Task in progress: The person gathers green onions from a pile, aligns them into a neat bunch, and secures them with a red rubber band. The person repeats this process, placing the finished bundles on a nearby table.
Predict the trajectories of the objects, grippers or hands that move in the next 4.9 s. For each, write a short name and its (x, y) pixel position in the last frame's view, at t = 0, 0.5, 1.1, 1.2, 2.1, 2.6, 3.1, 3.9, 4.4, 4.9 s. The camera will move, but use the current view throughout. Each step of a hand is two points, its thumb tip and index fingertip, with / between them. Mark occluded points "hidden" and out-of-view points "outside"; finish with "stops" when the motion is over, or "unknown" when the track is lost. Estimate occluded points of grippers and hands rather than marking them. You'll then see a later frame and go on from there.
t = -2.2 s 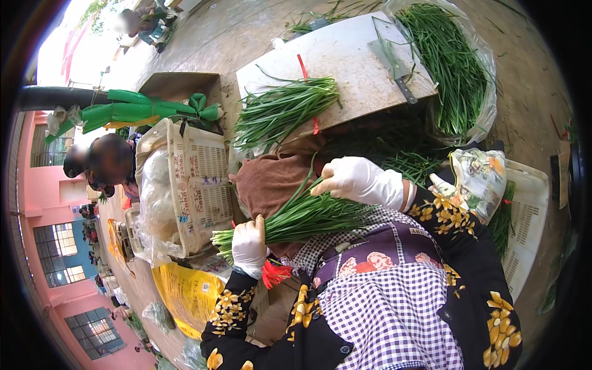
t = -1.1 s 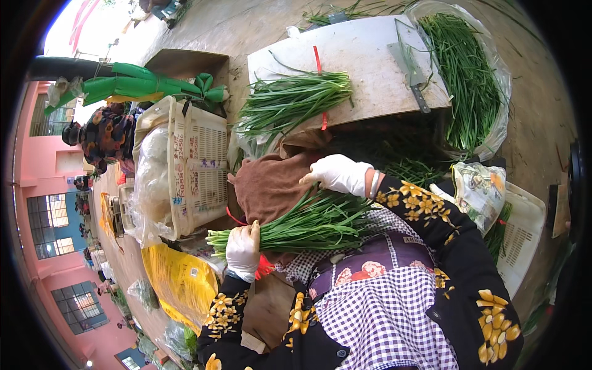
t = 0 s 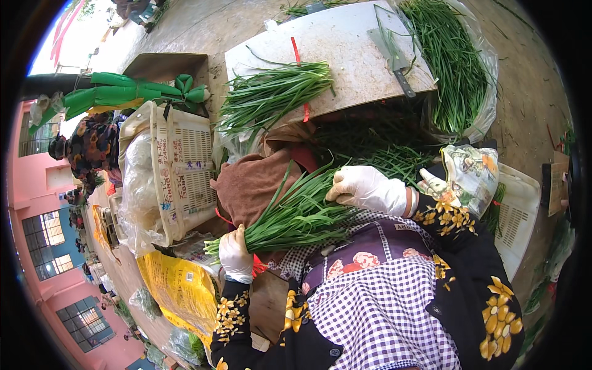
loose bunch of green onions: (287, 220) (281, 217) (280, 215) (279, 214) (281, 205) (278, 211) (286, 205) (285, 215) stops
right hand: (341, 205)/(333, 201) (331, 203)/(319, 199) (323, 202)/(308, 196) (322, 204)/(308, 201) (340, 188)/(339, 179) (304, 195)/(304, 185) (354, 163)/(350, 155) (327, 185)/(321, 176) (325, 180)/(323, 176) (349, 182)/(348, 175)

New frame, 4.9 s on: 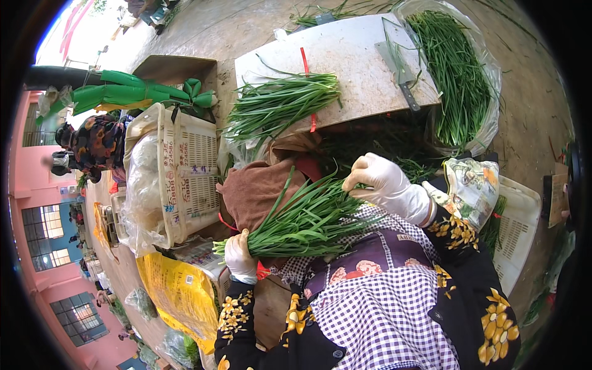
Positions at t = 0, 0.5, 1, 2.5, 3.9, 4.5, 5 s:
right hand: (354, 191)/(353, 185) (326, 204)/(322, 199) (335, 201)/(335, 195) (329, 202)/(328, 197) (344, 178)/(344, 174) (355, 201)/(351, 195) (354, 195)/(354, 189)

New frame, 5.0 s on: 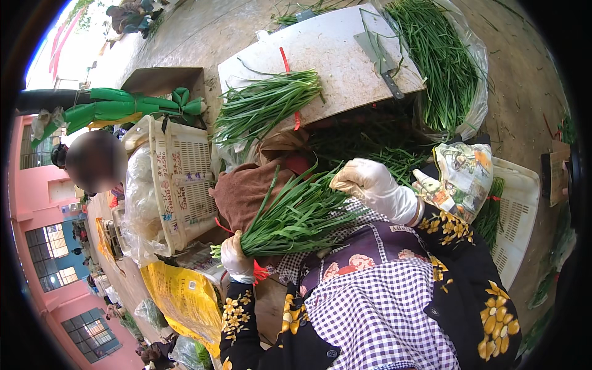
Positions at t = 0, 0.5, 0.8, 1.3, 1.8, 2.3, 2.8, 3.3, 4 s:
right hand: (338, 190)/(338, 184) (326, 200)/(326, 189) (323, 198)/(324, 192) (354, 168)/(355, 160) (333, 192)/(333, 187) (352, 162)/(352, 156) (341, 173)/(341, 169) (342, 182)/(331, 170) (344, 174)/(348, 169)

